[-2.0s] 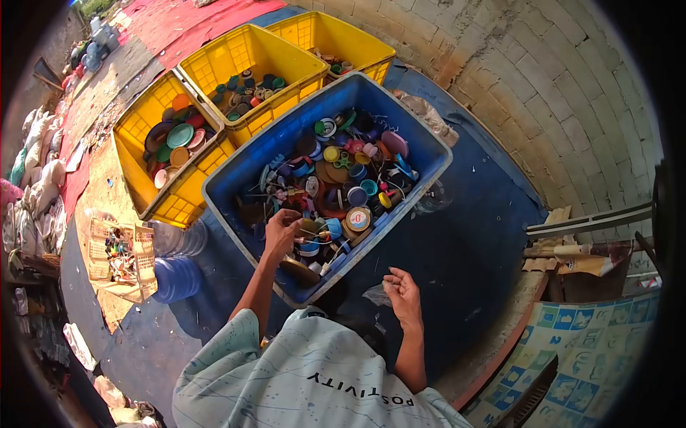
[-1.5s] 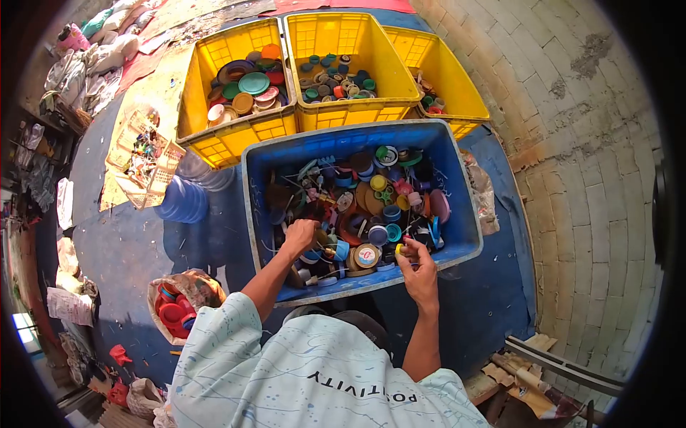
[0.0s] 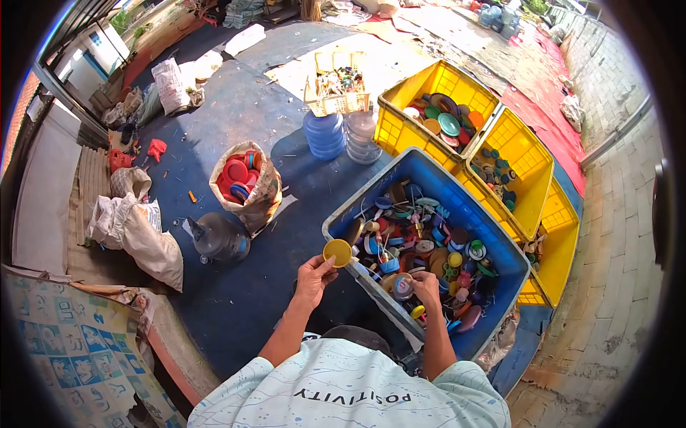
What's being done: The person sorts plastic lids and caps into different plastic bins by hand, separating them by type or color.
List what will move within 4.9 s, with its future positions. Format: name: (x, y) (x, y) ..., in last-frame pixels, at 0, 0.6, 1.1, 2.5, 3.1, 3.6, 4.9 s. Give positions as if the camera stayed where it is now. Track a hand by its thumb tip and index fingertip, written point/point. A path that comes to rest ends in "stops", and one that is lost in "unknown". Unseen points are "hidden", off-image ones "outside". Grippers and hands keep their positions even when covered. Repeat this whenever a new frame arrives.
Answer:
yellow round lid: (337, 253) (226, 208) (215, 198) (407, 66) (440, 84) (435, 87) hidden
tan lid with white and red label: (403, 285) (319, 202) (266, 179) (425, 86) (455, 98) hidden hidden
left hand: (332, 258)/(332, 257) (221, 213)/(225, 213) (211, 203)/(216, 203) (402, 65)/(403, 71) (436, 83)/(433, 87) (448, 75)/(444, 81) (382, 155)/(379, 159)
right hand: (408, 280)/(414, 276) (327, 208)/(334, 210) (273, 181)/(278, 182) (423, 87)/(426, 93) (456, 100)/(457, 106) (462, 99)/(468, 109) (345, 188)/(357, 193)

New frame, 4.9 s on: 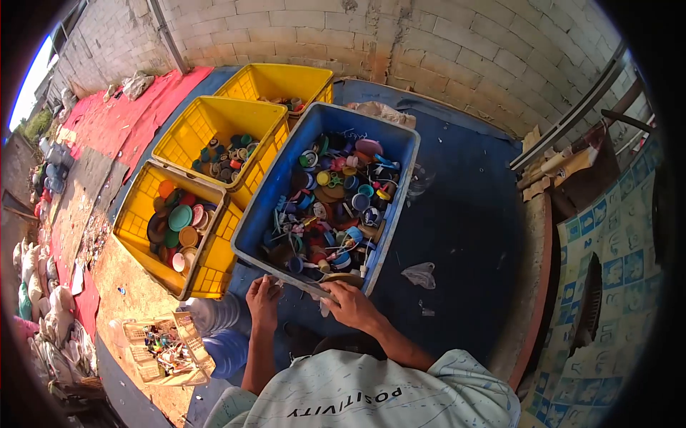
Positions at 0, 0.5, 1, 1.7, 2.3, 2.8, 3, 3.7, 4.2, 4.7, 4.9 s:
black cup-shaped cap: hidden hidden hidden hidden hidden (360, 173) (358, 180) (336, 231) (341, 247) (336, 236) (336, 227)
dark blue cap: hidden hidden hidden hidden hidden hidden hidden hidden hidden (310, 204) (322, 194)
left hand: (266, 276)/(270, 278) (384, 233)/(386, 236) (366, 191)/(369, 193) (341, 217)/(341, 217) (362, 197)/(362, 198) (375, 180)/(346, 175) (373, 183)/(345, 181) (339, 225)/(334, 233) (342, 240)/(338, 249) (337, 231)/(335, 236) (339, 223)/(335, 229)
right hand: (326, 299)/(325, 285) (464, 223)/(463, 218) (420, 177)/(416, 172) (350, 139)/(343, 128) (339, 138)/(339, 137) (363, 165)/(363, 167) (360, 174)/(362, 175) (312, 200)/(308, 203) (300, 210)/(295, 214) (307, 195)/(310, 198) (318, 185)/(321, 189)

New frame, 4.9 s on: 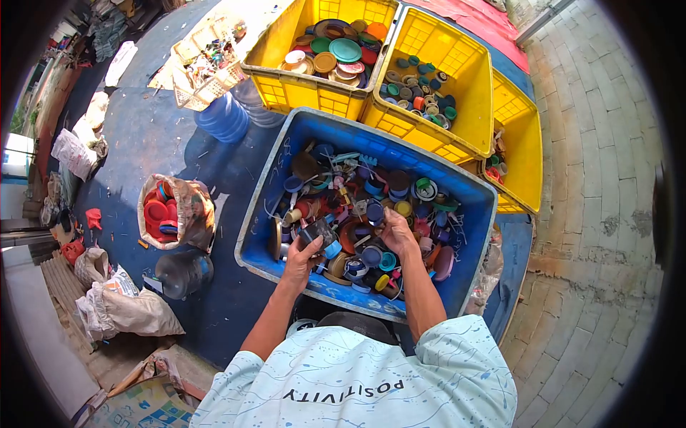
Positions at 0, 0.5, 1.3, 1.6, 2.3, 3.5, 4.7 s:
black cup-shaped cap: (317, 234) (386, 247) (497, 267) (550, 211) hidden hidden hidden
dark blue cap: (375, 212) (427, 274) (498, 289) (544, 228) hidden hidden hidden
pale pink pump dispenser with tube: hidden hidden hidden hidden hidden (427, 245) (473, 298)
left hand: (320, 240)/(319, 233) (383, 249)/(384, 245) (495, 266)/(493, 264) (552, 209)/(534, 203) unknown
right hand: (386, 207)/(381, 210) (443, 275)/(433, 265) (502, 297)/(503, 291) (548, 237)/(545, 231) (507, 282)/(509, 276) (431, 248)/(437, 246) (474, 302)/(471, 294)

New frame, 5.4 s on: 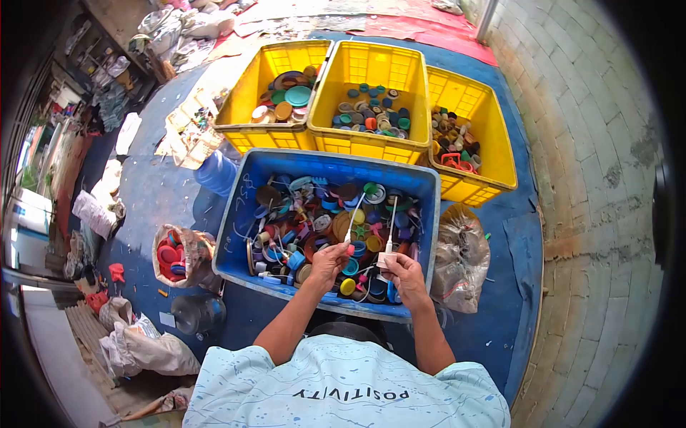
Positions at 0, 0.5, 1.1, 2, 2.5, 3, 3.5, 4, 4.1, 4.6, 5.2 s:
pale pink pump dispenser with tube: (387, 256) (249, 287) (174, 315) (182, 176) (167, 130) hidden hidden hidden hidden hidden hidden
red pump dispenser with white tube: (348, 245) (233, 296) (167, 326) (166, 186) (162, 134) (169, 138) hidden hidden hidden hidden hidden
left hand: (345, 243)/(346, 246) (220, 302)/(232, 301) (163, 330)/(167, 329) (161, 186)/(164, 186) (157, 133)/(161, 134) (172, 145)/(174, 149) (188, 152)/(187, 156) (215, 230)/(216, 235) (229, 236)/(231, 240) (283, 233)/(283, 237) (241, 240)/(243, 242)
right hand: (389, 259)/(384, 257) (252, 290)/(251, 289) (174, 316)/(177, 317) (180, 176)/(182, 178) (165, 130)/(168, 134) (175, 144)/(185, 146) (184, 183)/(196, 184) (223, 315)/(232, 314) (230, 317)/(239, 316) (303, 293)/(310, 293) (336, 201)/(355, 194)

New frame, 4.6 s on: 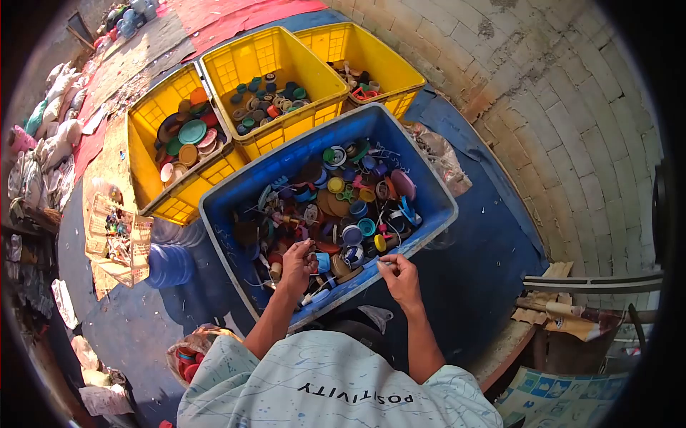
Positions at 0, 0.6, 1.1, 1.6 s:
left hand: (308, 240)/(309, 243) (276, 283)/(278, 282) (283, 278)/(285, 276) (268, 255)/(269, 256)
right hand: (381, 264)/(384, 261) (314, 184)/(324, 166) (306, 182)/(319, 161) (308, 181)/(321, 162)

